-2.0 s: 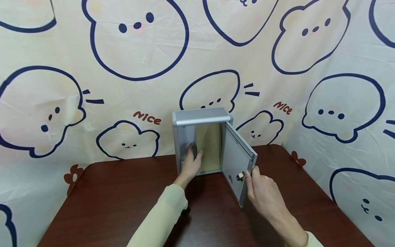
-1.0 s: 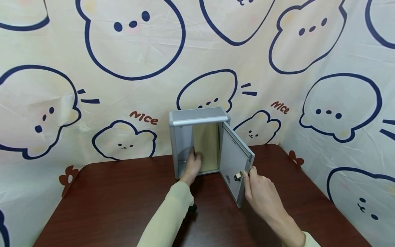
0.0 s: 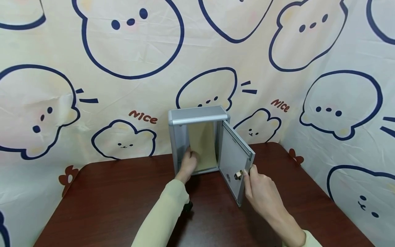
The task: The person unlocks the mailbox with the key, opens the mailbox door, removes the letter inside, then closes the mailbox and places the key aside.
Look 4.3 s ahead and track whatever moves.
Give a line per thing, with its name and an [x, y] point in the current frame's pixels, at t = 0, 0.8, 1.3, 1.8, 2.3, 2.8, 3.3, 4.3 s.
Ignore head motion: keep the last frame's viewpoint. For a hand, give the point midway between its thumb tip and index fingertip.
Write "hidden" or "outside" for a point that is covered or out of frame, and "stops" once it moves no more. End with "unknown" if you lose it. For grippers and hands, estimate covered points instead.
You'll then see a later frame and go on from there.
tan paper envelope: [202, 146] [204, 148] [207, 150] [207, 156] [203, 160] [201, 170] [195, 182] [194, 206]
left hand: [189, 147] [188, 149] [194, 153] [194, 159] [189, 162] [187, 170] [181, 176] [184, 194]

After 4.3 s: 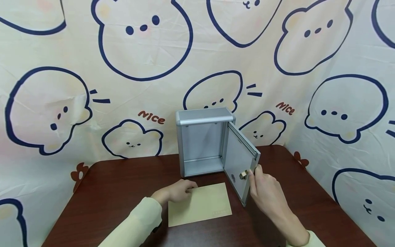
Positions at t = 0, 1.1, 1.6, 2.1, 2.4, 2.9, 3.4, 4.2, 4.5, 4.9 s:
left hand: [190, 192] [190, 197] [190, 197] [191, 196] [191, 187] [186, 159] [179, 120] [176, 107] stops

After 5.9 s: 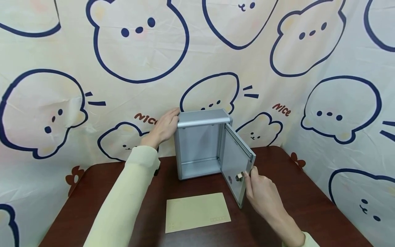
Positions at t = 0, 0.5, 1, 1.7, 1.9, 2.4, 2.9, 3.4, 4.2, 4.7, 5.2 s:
right hand: [243, 176] [244, 177] [244, 177] [243, 176] [244, 174] [255, 169] [246, 170] [242, 176] [240, 179] [236, 179] [233, 180]

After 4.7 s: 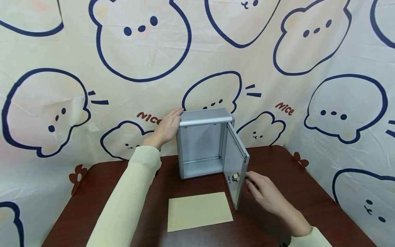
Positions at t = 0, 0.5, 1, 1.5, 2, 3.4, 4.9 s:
silver-framed mailbox door: [235, 164] [233, 165] [232, 164] [230, 165] [227, 165] [224, 164] [216, 163]
small black-headed key: [245, 177] [241, 178] [240, 179] [236, 179] [232, 179] [225, 179] [215, 176]
right hand: [238, 179] [235, 179] [233, 180] [231, 180] [227, 181] [221, 180] [211, 177]

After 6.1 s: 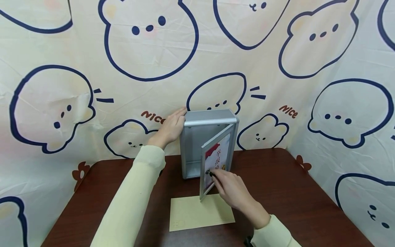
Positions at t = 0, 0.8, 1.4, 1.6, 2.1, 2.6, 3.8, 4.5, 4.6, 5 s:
silver-framed mailbox door: [217, 161] [214, 158] [213, 157] [212, 156] [211, 155] [210, 154] stops
small black-headed key: [211, 174] [206, 169] [203, 168] [202, 166] [200, 165] [197, 162] [195, 157] stops
right hand: [207, 176] [201, 173] [199, 171] [197, 170] [196, 169] [194, 166] [192, 164] [191, 163] [190, 162] [190, 160]

